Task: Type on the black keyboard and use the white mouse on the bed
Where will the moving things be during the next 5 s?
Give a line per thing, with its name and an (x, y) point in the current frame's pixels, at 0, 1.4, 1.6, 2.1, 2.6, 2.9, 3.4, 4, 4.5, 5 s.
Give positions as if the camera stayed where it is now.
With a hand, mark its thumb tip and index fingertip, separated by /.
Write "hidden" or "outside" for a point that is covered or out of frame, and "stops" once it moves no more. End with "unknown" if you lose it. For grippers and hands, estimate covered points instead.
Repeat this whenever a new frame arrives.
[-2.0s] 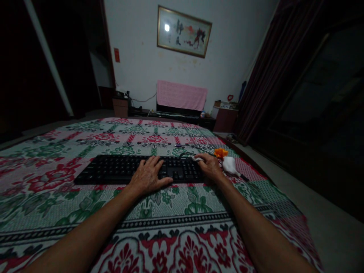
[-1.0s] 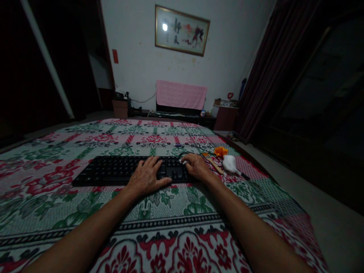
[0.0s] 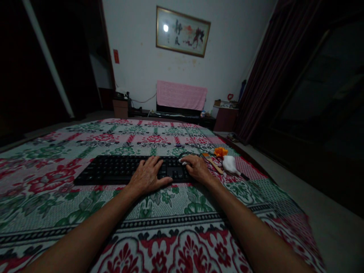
small crumpled white wipe: (183, 162) (184, 164) (182, 162) (185, 160) (192, 157) (185, 160) (188, 161) (189, 159) (191, 158) (181, 162)
right hand: (189, 165)/(180, 162) (186, 165)/(181, 165) (187, 165)/(180, 162) (189, 163)/(182, 160) (194, 160)/(187, 157) (191, 163)/(183, 159) (191, 162)/(184, 159) (192, 161)/(184, 158) (191, 159)/(188, 159) (186, 162)/(179, 160)

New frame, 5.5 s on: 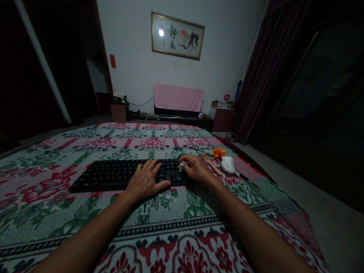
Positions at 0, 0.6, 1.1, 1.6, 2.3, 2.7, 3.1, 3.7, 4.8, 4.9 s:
small crumpled white wipe: (182, 165) (187, 161) (189, 161) (189, 163) (181, 168) (182, 169) (187, 170) (188, 171) (191, 170) (187, 168)
right hand: (186, 166)/(178, 163) (189, 162)/(183, 159) (190, 163)/(185, 161) (189, 165)/(185, 163) (188, 169)/(180, 168) (189, 170)/(182, 168) (191, 171)/(185, 169) (192, 174)/(185, 171) (195, 172)/(189, 170) (194, 171)/(186, 167)

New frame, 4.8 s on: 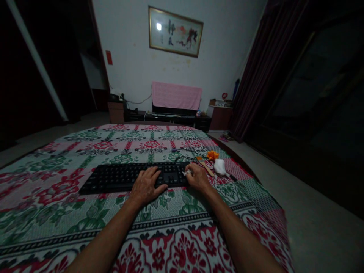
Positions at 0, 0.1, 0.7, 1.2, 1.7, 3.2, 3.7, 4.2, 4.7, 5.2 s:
small crumpled white wipe: (187, 172) (184, 171) (185, 168) (185, 164) (184, 164) (185, 170) (179, 174) (182, 170) (183, 163) (182, 166)
right hand: (190, 174)/(185, 172) (189, 174)/(183, 170) (190, 170)/(184, 166) (188, 164)/(184, 162) (184, 165)/(181, 162) (185, 172)/(181, 170) (183, 174)/(176, 172) (186, 172)/(180, 169) (186, 164)/(181, 162) (185, 168)/(179, 166)

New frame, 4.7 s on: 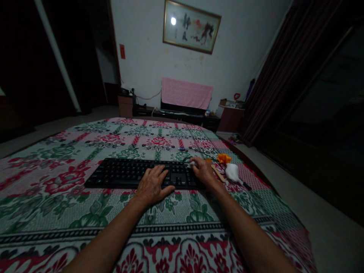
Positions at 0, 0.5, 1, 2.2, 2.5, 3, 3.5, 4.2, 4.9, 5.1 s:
small crumpled white wipe: (192, 164) (191, 167) (190, 172) (192, 171) (195, 172) (189, 170) (190, 170) (195, 171) stops
left hand: (172, 187)/(168, 172) (172, 188)/(169, 172) (172, 187)/(169, 172) (173, 187)/(169, 172) (172, 185)/(169, 171) (171, 181)/(174, 176) stops
right hand: (195, 166)/(190, 163) (194, 169)/(188, 167) (195, 174)/(187, 172) (195, 175)/(188, 171) (198, 175)/(191, 172) (193, 173)/(186, 170) (194, 173)/(188, 169) (196, 173)/(192, 171) (197, 169)/(192, 168) (198, 170)/(193, 165)

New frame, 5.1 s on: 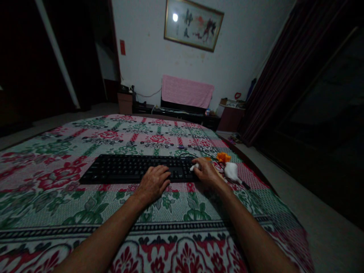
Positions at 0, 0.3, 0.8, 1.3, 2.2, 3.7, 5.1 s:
small crumpled white wipe: (194, 167) (193, 170) (186, 157) (190, 158) (188, 167) (196, 167) (192, 166)
right hand: (196, 168)/(192, 163) (196, 170)/(191, 168) (189, 158)/(183, 156) (192, 160)/(187, 158) (192, 170)/(185, 169) (195, 171)/(192, 171) (194, 167)/(188, 166)

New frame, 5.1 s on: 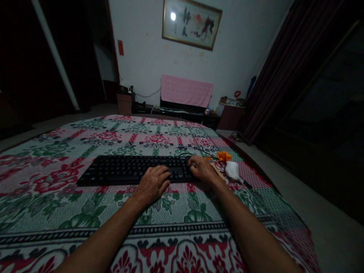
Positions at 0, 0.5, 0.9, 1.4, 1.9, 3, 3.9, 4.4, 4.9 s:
small crumpled white wipe: (192, 166) (196, 164) (197, 165) (198, 160) (193, 162) (194, 170) (195, 170) (196, 170) (198, 172)
right hand: (194, 167)/(189, 165) (194, 166)/(191, 166) (194, 168)/(192, 168) (197, 162)/(194, 160) (192, 163)/(189, 161) (195, 170)/(192, 171) (196, 170)/(191, 168) (196, 171)/(192, 170) (198, 172)/(194, 173)

